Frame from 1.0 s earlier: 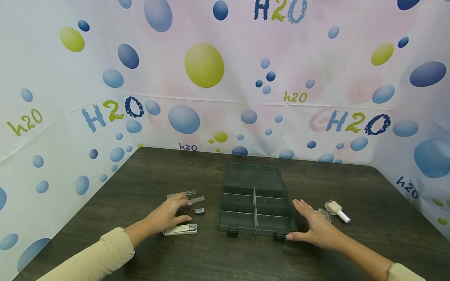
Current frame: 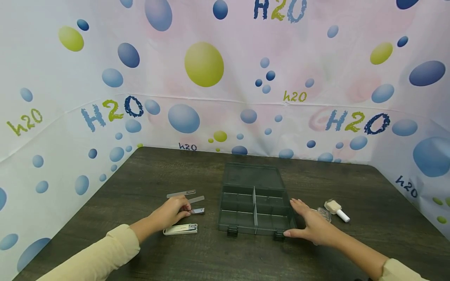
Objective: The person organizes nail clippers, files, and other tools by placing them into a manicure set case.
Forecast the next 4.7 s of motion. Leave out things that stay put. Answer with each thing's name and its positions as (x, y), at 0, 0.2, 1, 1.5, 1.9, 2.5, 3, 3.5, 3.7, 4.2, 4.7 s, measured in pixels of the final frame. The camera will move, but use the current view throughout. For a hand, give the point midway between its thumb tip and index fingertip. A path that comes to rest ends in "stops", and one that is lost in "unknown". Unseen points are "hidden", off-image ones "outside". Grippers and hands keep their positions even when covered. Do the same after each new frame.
small silver nail clipper: (195, 211) (195, 212) (195, 210) (206, 200) (221, 201) (238, 206) (240, 214) stops
left hand: (189, 214) (189, 215) (190, 213) (200, 204) (214, 205) (232, 209) (235, 215) (233, 214) (232, 214) (234, 203) (219, 207)

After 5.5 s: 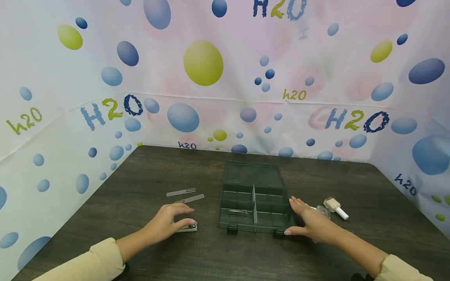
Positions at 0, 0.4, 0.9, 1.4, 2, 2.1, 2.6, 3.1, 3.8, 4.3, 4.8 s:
large cream nail clipper: (186, 229) (186, 229) (180, 227) (180, 227) (185, 222) (187, 222) (193, 216) (210, 208) (231, 205) (239, 213) (238, 216)
left hand: (194, 218) (184, 225) (177, 230) (173, 231) (178, 225) (179, 223) (185, 218) (201, 210) (223, 207) (232, 212) (229, 216)

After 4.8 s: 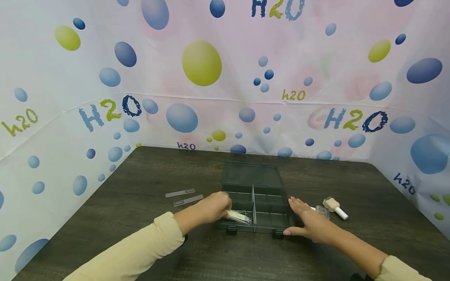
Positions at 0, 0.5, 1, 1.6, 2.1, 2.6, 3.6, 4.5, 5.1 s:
left hand: (229, 217) (227, 221) (235, 211) (214, 203) (186, 205) (177, 205) (176, 207) (178, 206) (179, 200)

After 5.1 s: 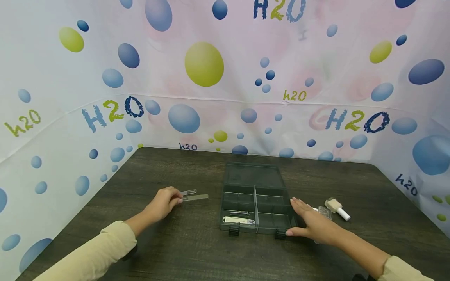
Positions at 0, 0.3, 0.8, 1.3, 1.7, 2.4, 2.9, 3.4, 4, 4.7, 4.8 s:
translucent nail file: (194, 197) (197, 192) (205, 188) (219, 186) (229, 187) (240, 191) (241, 196) stops
left hand: (181, 200) (183, 195) (192, 192) (207, 190) (218, 189) (230, 191) (230, 197) (227, 197) (226, 190) (209, 189) (205, 189)

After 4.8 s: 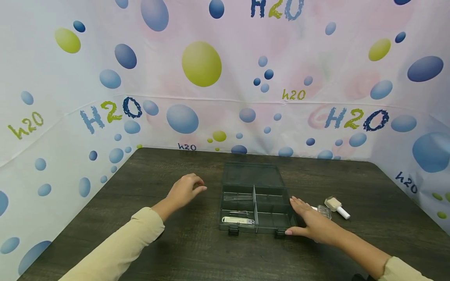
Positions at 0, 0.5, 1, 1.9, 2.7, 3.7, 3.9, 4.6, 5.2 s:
translucent nail file: (177, 196) (177, 196) (177, 196) (183, 194) (185, 189) (196, 184) (203, 186) (226, 191) (237, 191)
left hand: (204, 189) (187, 191) (175, 197) (171, 198) (173, 192) (185, 188) (192, 191) (215, 195) (226, 193)

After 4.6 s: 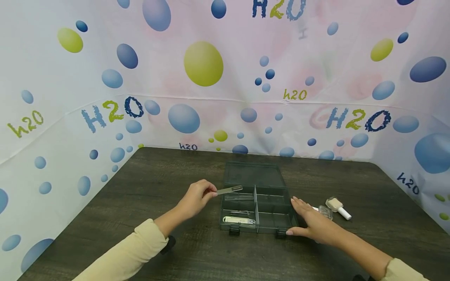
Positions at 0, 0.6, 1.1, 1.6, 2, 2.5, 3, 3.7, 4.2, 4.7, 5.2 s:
translucent nail file: (228, 190) (239, 190) (241, 194) (241, 198) (241, 199) stops
left hand: (216, 194) (227, 193) (232, 196) (232, 197) (231, 200) (230, 197) (238, 191) (235, 199) (232, 209) unknown

